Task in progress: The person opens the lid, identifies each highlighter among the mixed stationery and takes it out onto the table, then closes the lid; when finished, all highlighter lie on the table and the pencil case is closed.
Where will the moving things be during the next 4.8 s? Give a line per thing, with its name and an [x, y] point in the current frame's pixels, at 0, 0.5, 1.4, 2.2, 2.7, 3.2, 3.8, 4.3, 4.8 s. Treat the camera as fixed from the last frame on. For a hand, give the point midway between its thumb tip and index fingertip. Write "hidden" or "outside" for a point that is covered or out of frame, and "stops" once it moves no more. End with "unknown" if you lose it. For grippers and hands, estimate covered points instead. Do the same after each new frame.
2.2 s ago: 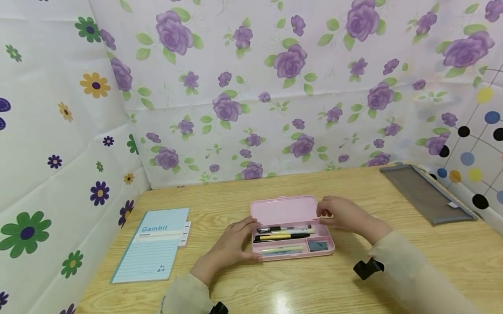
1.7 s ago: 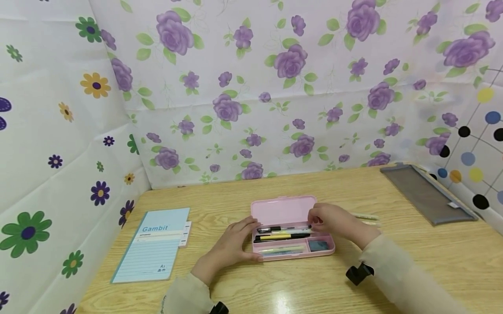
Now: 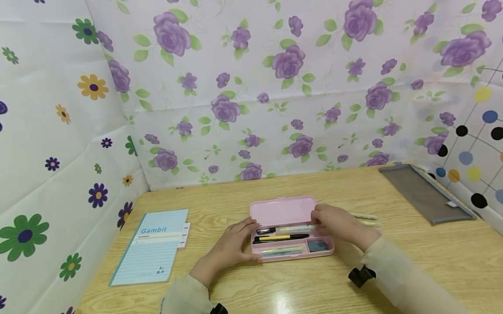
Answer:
white and pale yellow highlighter: [297, 229] [310, 220] [335, 219] [353, 229] [356, 233] [357, 234] stops
right hand: [312, 225] [323, 219] [350, 221] [368, 232] [368, 237] [369, 238] [368, 235] [364, 231] [347, 223]

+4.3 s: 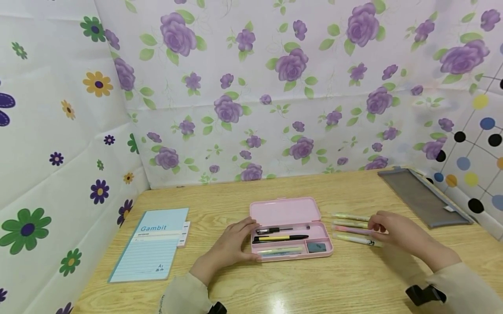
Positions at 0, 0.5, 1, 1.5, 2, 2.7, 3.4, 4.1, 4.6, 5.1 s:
blue highlighter: [281, 254] [281, 254] [281, 254] [281, 254] [281, 254] [279, 254] [279, 253] [280, 253] [281, 252] [288, 243]
right hand: [363, 233] [347, 224] [322, 224] [303, 234] [293, 246] [290, 251] [289, 253] [289, 251] [291, 249] [302, 241]

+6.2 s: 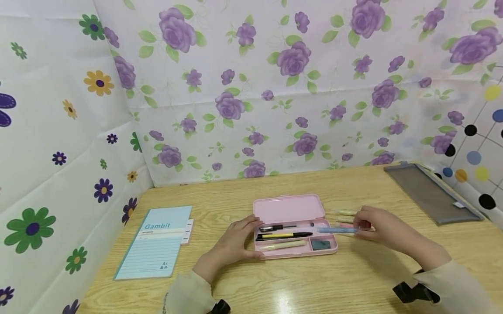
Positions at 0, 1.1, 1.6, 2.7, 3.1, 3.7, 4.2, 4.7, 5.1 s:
blue highlighter: [336, 230] [361, 240] [362, 241] [362, 244] [367, 245] stops
right hand: [348, 232] [369, 243] [369, 245] [366, 239] [355, 234] [324, 233] [301, 237] [291, 240] [288, 244]

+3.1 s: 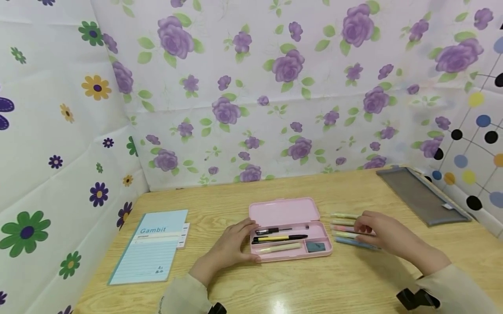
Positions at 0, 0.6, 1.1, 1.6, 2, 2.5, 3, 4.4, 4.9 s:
pale yellow highlighter: [281, 248] [281, 248] [281, 248] [281, 248] [280, 250] [280, 251] [279, 249] [297, 233] [312, 232]
right hand: [349, 235] [319, 234] [297, 238] [287, 242] [284, 246] [285, 247] [286, 244] [310, 230] [325, 230]

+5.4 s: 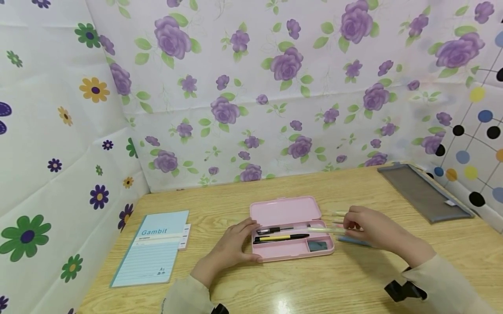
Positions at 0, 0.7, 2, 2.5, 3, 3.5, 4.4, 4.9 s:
pale yellow highlighter: [329, 230] [350, 238] [359, 246] [362, 246] [367, 249] [366, 243] stops
right hand: [339, 231] [359, 240] [366, 250] [367, 250] [368, 247] [356, 233] [319, 215] [314, 213]

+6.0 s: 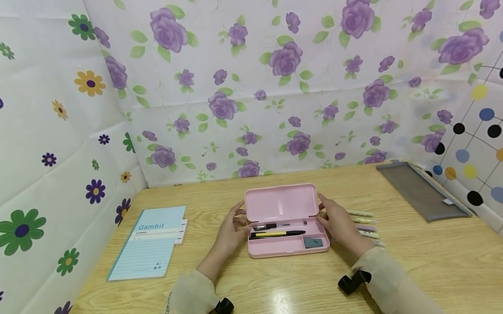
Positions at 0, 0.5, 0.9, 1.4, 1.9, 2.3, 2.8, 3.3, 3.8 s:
pink pencil case: [286, 223] [286, 224] [286, 227] [288, 232] stops
left hand: [245, 212] [246, 214] [247, 217] [248, 219] [250, 220] [249, 221] [249, 222] [257, 230] [267, 231]
right hand: [313, 203] [313, 205] [313, 209] [311, 209] [307, 205] [306, 207] [307, 215] [306, 220] [302, 226]

